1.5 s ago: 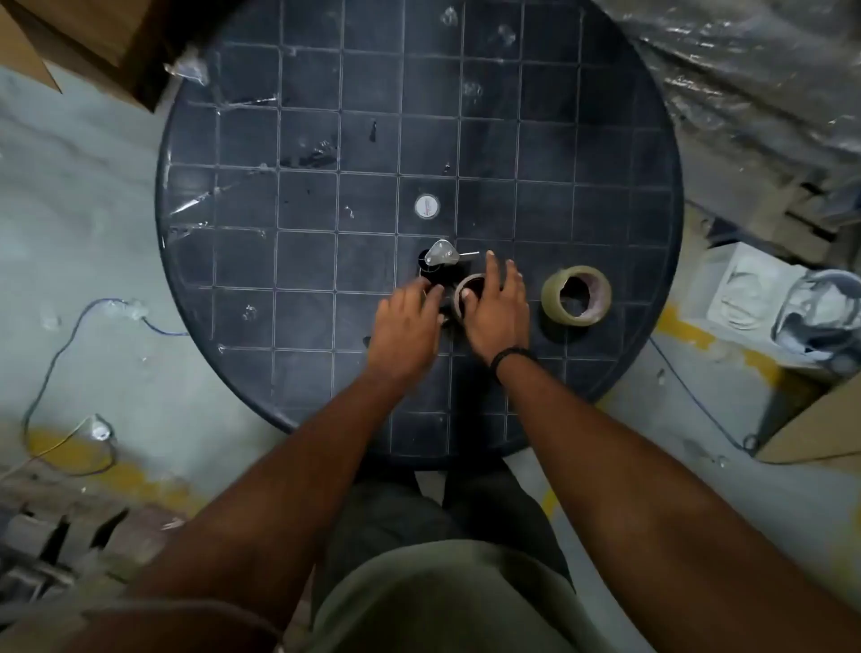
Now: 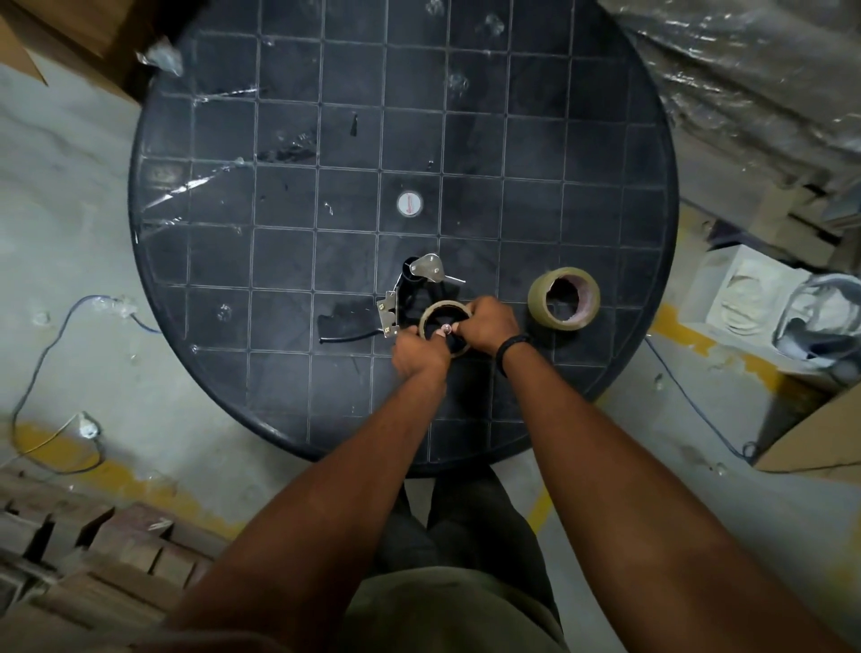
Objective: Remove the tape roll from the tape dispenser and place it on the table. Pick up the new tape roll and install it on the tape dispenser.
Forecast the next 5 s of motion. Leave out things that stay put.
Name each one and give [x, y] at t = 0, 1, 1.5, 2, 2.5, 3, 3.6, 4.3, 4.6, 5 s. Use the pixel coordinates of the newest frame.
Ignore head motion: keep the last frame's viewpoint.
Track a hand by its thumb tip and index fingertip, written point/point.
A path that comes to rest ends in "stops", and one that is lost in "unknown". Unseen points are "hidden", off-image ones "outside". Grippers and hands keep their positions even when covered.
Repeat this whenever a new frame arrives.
nearly empty tape roll: [445, 327] [474, 305] [525, 230] stops
full yellowish tape roll: [564, 299] [564, 299] [564, 299] [569, 296] [528, 323] [448, 344] [446, 336] stops
left hand: [445, 324]/[426, 330] [477, 314]/[439, 319] [509, 326]/[487, 320] [513, 330]/[500, 328] [515, 326]/[494, 313] [431, 344]/[420, 334] [427, 331]/[426, 328] [432, 340]/[421, 331] [433, 342]/[417, 332] [436, 346]/[415, 337]
right hand: [459, 328]/[463, 329] [488, 290]/[495, 293] [538, 225]/[547, 239] [561, 299]/[567, 290] [538, 332]/[540, 316] [458, 334]/[467, 314] [465, 317]/[458, 313] [463, 333]/[458, 321] [460, 334]/[464, 320] [462, 342]/[466, 326]

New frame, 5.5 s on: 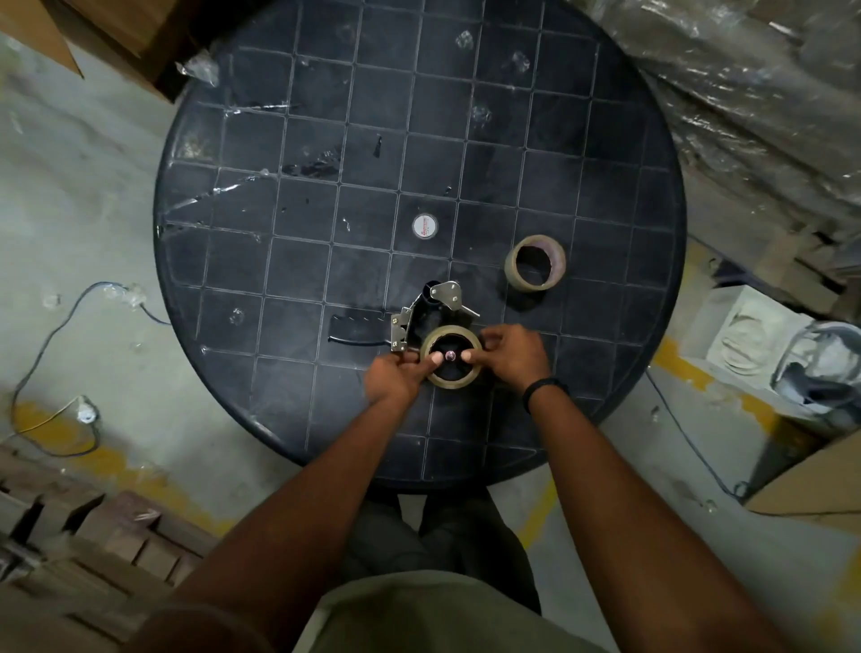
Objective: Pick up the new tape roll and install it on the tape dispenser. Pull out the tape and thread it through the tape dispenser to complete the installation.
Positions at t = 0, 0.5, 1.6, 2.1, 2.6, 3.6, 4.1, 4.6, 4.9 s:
full yellowish tape roll: [451, 357] hidden hidden hidden [448, 339] [454, 346] [468, 355] [474, 367] [472, 368]
black handheld tape dispenser: [410, 324] [427, 311] [420, 315] [410, 335] [422, 343] [454, 348] [472, 352] [478, 364] [475, 366]
left hand: [447, 353]/[424, 367] [421, 300]/[394, 294] [410, 296]/[373, 272] [409, 374]/[395, 361] [426, 400]/[422, 391] [431, 404]/[423, 375] [437, 410]/[431, 375] [440, 410]/[439, 382] [431, 410]/[434, 383]
right hand: [459, 354]/[480, 344] [421, 322]/[434, 324] [432, 318]/[439, 329] [427, 321]/[435, 332] [442, 344]/[446, 326] [464, 337]/[470, 347] [490, 350]/[494, 351] [507, 333]/[508, 334] [512, 322]/[513, 335]

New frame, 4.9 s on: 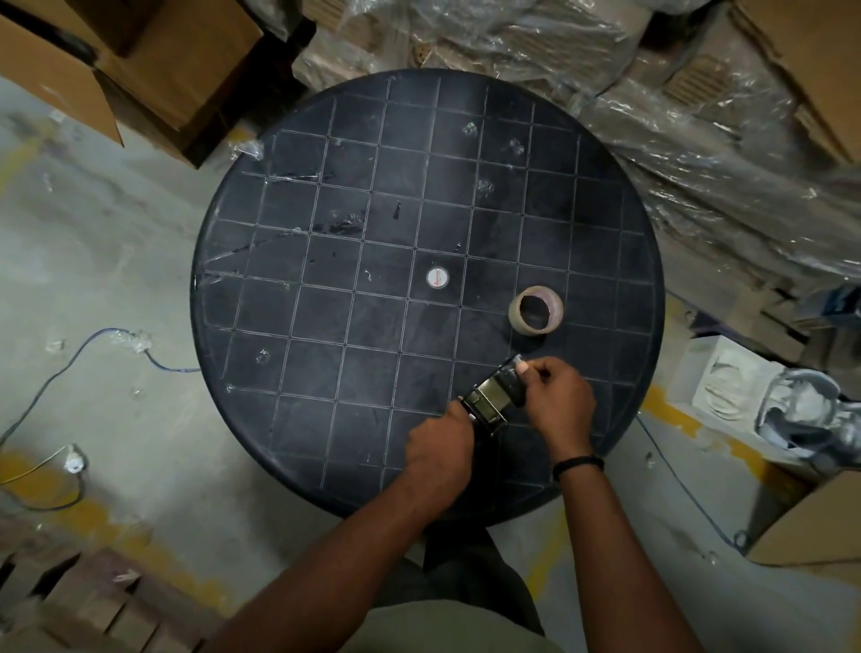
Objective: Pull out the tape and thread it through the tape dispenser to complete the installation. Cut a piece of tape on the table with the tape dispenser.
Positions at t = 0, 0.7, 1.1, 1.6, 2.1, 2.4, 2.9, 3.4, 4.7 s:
full yellowish tape roll: [491, 399] [483, 395] [482, 397] [486, 393] [491, 406] [484, 407] [476, 379] [473, 266] [382, 269]
black handheld tape dispenser: [488, 401] [481, 396] [479, 393] [474, 398] [483, 403] [474, 383] [440, 352] [440, 308] [386, 312]
left hand: [451, 441]/[452, 416] [434, 419]/[441, 394] [443, 422]/[471, 371] [476, 385]/[465, 359] [500, 376]/[457, 366] [462, 428]/[455, 349] [447, 383]/[432, 336] [435, 311]/[453, 321] [352, 355]/[352, 310]
right hand: [523, 359]/[523, 371] [529, 355]/[526, 365] [520, 346]/[517, 358] [520, 344]/[517, 355] [519, 349]/[514, 360] [505, 340]/[502, 350] [534, 341]/[521, 349] [417, 331]/[423, 325] [377, 338]/[392, 349]

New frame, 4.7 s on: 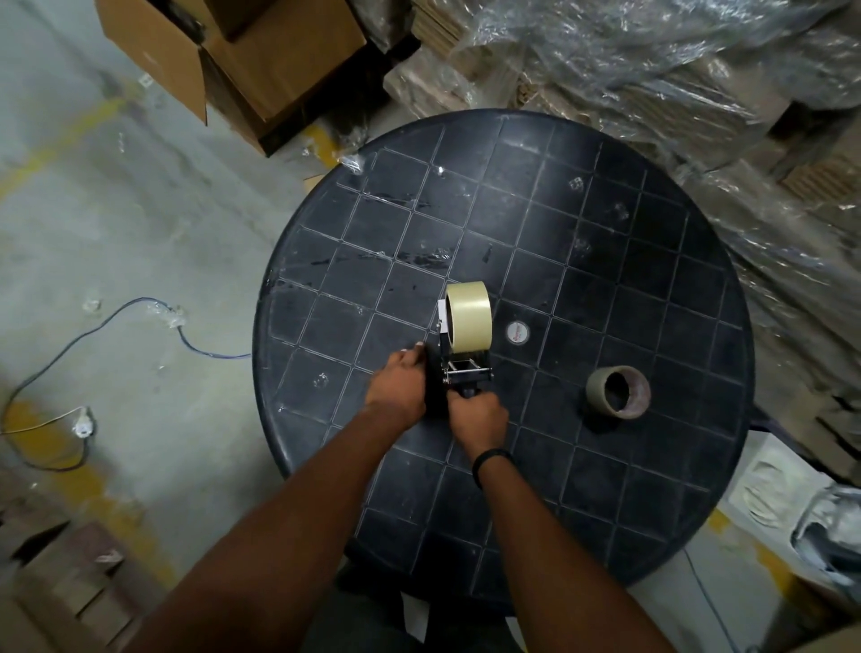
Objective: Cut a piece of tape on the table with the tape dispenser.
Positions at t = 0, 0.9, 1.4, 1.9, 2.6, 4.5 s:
full yellowish tape roll: [468, 316] [468, 322] [469, 323] [479, 375] [503, 521] [547, 632]
black handheld tape dispenser: [463, 362] [464, 371] [465, 372] [477, 424] [502, 576] outside
left hand: [417, 400]/[423, 350] [417, 407]/[424, 358] [414, 409]/[422, 356] [414, 413]/[419, 347] [456, 460]/[462, 405] [475, 505]/[469, 437]
right hand: [451, 390]/[461, 402] [451, 396]/[460, 407] [452, 398]/[463, 409] [465, 453]/[469, 471] [488, 607]/[493, 628] outside

